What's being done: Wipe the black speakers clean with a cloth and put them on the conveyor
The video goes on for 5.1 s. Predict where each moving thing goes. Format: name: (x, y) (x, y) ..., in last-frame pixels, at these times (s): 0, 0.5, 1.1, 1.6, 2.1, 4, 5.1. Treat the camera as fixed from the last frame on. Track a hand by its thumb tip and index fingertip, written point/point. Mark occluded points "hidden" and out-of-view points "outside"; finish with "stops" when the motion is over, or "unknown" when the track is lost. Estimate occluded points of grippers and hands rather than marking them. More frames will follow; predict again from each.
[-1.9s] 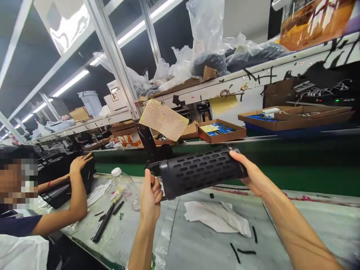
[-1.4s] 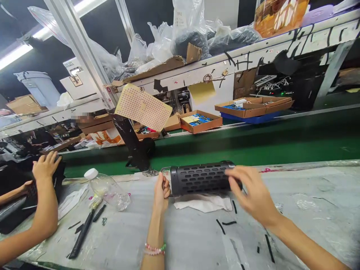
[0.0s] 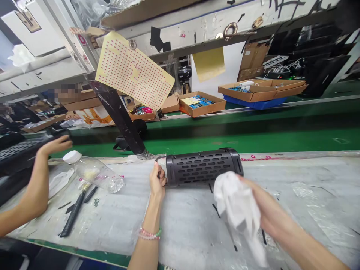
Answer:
black speaker with handle: (204, 167) (200, 165) (197, 167) (197, 167) (197, 165) (219, 186) (219, 186)
white cloth: (238, 208) (193, 171) (187, 171) (186, 198) (184, 166) (209, 206) (209, 216)
clear plastic bottle with white cap: (96, 173) (96, 173) (96, 173) (96, 173) (96, 173) hidden (143, 173)
right hand: (233, 174)/(228, 181) (192, 181)/(184, 177) (194, 182)/(182, 177) (196, 196)/(189, 193) (183, 179)/(169, 171) (215, 189)/(206, 188) (221, 181)/(205, 185)

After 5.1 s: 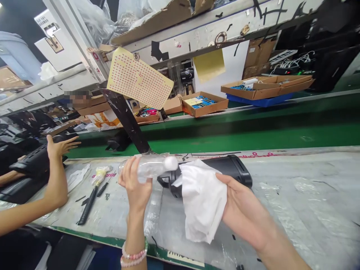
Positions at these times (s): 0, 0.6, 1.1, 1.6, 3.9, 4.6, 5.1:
black speaker with handle: (211, 171) (211, 171) (207, 172) (200, 171) (209, 174) (208, 176) (205, 181)
white cloth: (202, 200) (310, 170) (218, 168) (227, 160) (275, 213) (210, 172) (269, 161)
clear plastic bottle with white cap: (147, 167) (121, 166) (118, 165) stops
left hand: (148, 169)/(139, 157) (136, 171)/(98, 174) (161, 172)/(166, 174) (161, 167)/(166, 177) (158, 168)/(161, 180) (156, 182)/(164, 187) (156, 181)/(161, 194)
right hand: (216, 173)/(201, 175) (328, 168)/(301, 149) (199, 179)/(196, 166) (232, 172)/(233, 153) (283, 176)/(279, 197) (196, 190)/(191, 177) (282, 167)/(270, 170)

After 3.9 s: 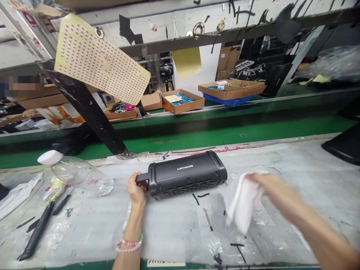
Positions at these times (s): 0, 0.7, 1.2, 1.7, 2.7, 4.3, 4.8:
black speaker with handle: (187, 175) (187, 180) (184, 185) (193, 172) (198, 181) hidden (200, 183)
white cloth: (243, 201) (189, 170) (237, 154) (212, 146) (174, 187) (235, 164) (180, 182)
left hand: (134, 170)/(138, 183) (131, 188)/(141, 192) (131, 187)/(138, 200) (142, 174)/(140, 164) (155, 172)/(153, 166) unknown
right hand: (249, 168)/(246, 186) (176, 190)/(170, 177) (247, 159)/(238, 162) (224, 148)/(218, 156) (162, 210)/(152, 192) (235, 178)/(227, 181) (163, 196)/(162, 192)

